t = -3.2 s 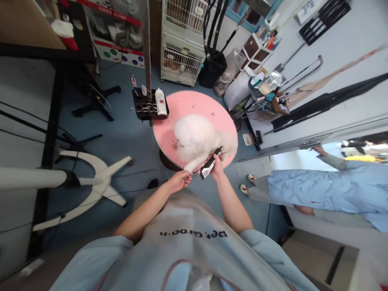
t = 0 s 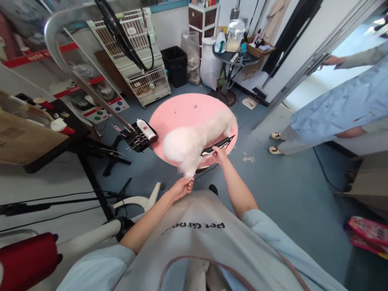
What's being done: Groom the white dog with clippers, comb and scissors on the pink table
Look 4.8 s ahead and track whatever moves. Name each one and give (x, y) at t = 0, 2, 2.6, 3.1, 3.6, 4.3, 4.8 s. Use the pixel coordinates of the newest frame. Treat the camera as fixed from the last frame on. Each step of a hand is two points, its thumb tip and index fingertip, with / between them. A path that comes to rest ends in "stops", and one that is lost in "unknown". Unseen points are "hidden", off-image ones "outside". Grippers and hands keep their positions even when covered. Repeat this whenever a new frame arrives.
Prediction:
black and white electric clippers: (216, 146) (206, 192) (202, 134) (213, 138) (205, 141) (203, 160) (225, 153)
fluffy white dog: (194, 141) (214, 134) (217, 133) (219, 132) (221, 135) (222, 134) (225, 135)
left hand: (193, 178)/(193, 180) (192, 152)/(191, 154) unknown
right hand: (211, 147)/(215, 147) (205, 189)/(206, 189) (194, 132)/(201, 130) (204, 137)/(208, 138) (197, 145)/(202, 143) (195, 161)/(197, 160) (221, 150)/(221, 151)

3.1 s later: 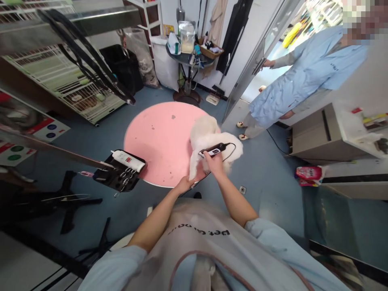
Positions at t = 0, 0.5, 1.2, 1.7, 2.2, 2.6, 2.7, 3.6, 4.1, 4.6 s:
black and white electric clippers: (213, 151) (205, 155) (209, 174) (224, 160) (217, 160) (212, 164) (211, 165) (216, 166) (221, 156) (208, 140)
fluffy white dog: (212, 141) (215, 144) (216, 144) (219, 143) (223, 141) (218, 144) (219, 145) (216, 144) (213, 144) (211, 145)
left hand: (197, 180)/(196, 183) (198, 186)/(196, 185) (196, 190)/(193, 190) (197, 187)/(195, 187) (200, 187)/(197, 188) (198, 187)/(194, 192) (199, 188)/(195, 193) (201, 189)/(194, 192) (199, 190)/(197, 192) (201, 189)/(202, 191)
right hand: (205, 152)/(207, 152) (198, 162)/(201, 158) (203, 179)/(202, 176) (220, 158)/(219, 159) (217, 156)/(216, 160) unknown

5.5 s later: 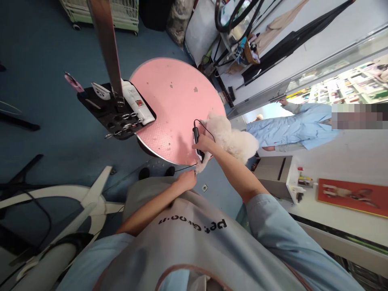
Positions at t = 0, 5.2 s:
black and white electric clippers: (198, 142) (210, 160)
left hand: (196, 176)/(193, 176) (217, 159)/(214, 166)
right hand: (194, 148)/(199, 142) (206, 163)/(205, 157)

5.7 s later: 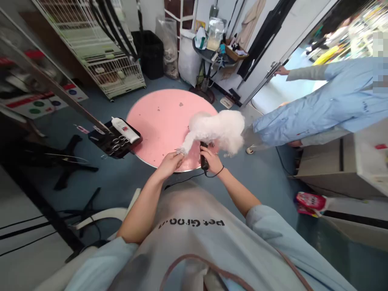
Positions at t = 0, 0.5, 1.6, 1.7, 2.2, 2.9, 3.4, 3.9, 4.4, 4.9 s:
black and white electric clippers: (204, 156) (229, 138) (215, 146) (226, 148) (202, 156) (219, 156) (216, 129) (192, 128) (184, 144) (215, 160)
fluffy white dog: (215, 130) (220, 125) (216, 130) (221, 129) (224, 133) (220, 134) (214, 129) (219, 133) stops
left hand: (184, 154)/(179, 159) (188, 166)/(185, 172) (186, 168)/(183, 174) (186, 168)/(183, 174) (188, 169)/(186, 174) (189, 166)/(186, 173) (193, 175)/(189, 181) (193, 177)/(189, 182) (189, 174)/(186, 179) (186, 161)/(180, 168)
right hand: (200, 162)/(197, 152) (226, 139)/(229, 136) (216, 144)/(217, 143) (222, 143)/(222, 144) (205, 151)/(203, 153) (218, 153)/(217, 152) (206, 130)/(211, 129) (185, 130)/(189, 128) (179, 149)/(183, 144) (209, 156)/(214, 154)

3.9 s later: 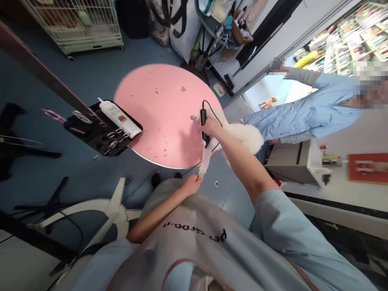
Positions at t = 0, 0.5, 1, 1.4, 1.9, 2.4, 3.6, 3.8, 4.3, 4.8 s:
black and white electric clippers: (204, 127) (201, 147) (228, 164) (213, 162) (204, 150) (219, 160) (217, 144) (214, 144) (216, 145) (211, 148)
fluffy white dog: (233, 136) (231, 138) (241, 142) (246, 146) (246, 144) (248, 145) (240, 133) (238, 134) (250, 143) (250, 142)
left hand: (202, 178)/(199, 184) (197, 175)/(195, 180) (207, 168)/(198, 174) (213, 169)/(202, 172) (214, 165)/(203, 170) (216, 164)/(204, 168) (207, 157)/(197, 161) (207, 157)/(198, 161) (220, 161)/(210, 163) (222, 161)/(210, 166)
right hand: (197, 128)/(201, 126) (196, 152)/(199, 146) (223, 161)/(227, 158) (208, 157)/(214, 153) (200, 154)/(203, 146) (218, 158)/(219, 155) (210, 144)/(213, 142) (209, 144)/(211, 142) (210, 146)/(211, 142) (205, 150)/(206, 149)

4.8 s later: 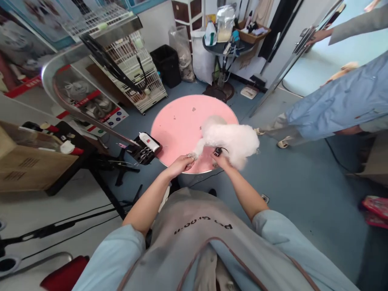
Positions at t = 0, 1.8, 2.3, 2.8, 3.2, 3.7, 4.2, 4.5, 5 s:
black and white electric clippers: (217, 152) (236, 142) (221, 148) (223, 147) (215, 137) (214, 140) (214, 152) (200, 159) (202, 152)
fluffy white dog: (227, 138) (210, 133) (202, 133) (194, 134) (191, 135) (188, 136) (189, 136) (194, 135) (194, 134)
left hand: (197, 158)/(190, 164) (220, 159)/(216, 162) unknown
right hand: (210, 155)/(212, 154) (233, 138)/(235, 142) (218, 145)/(221, 149) (221, 141)/(221, 144) (212, 136)/(213, 135) (210, 141)/(212, 138) (208, 150)/(209, 147) (196, 158)/(197, 153) (202, 154)/(198, 150)

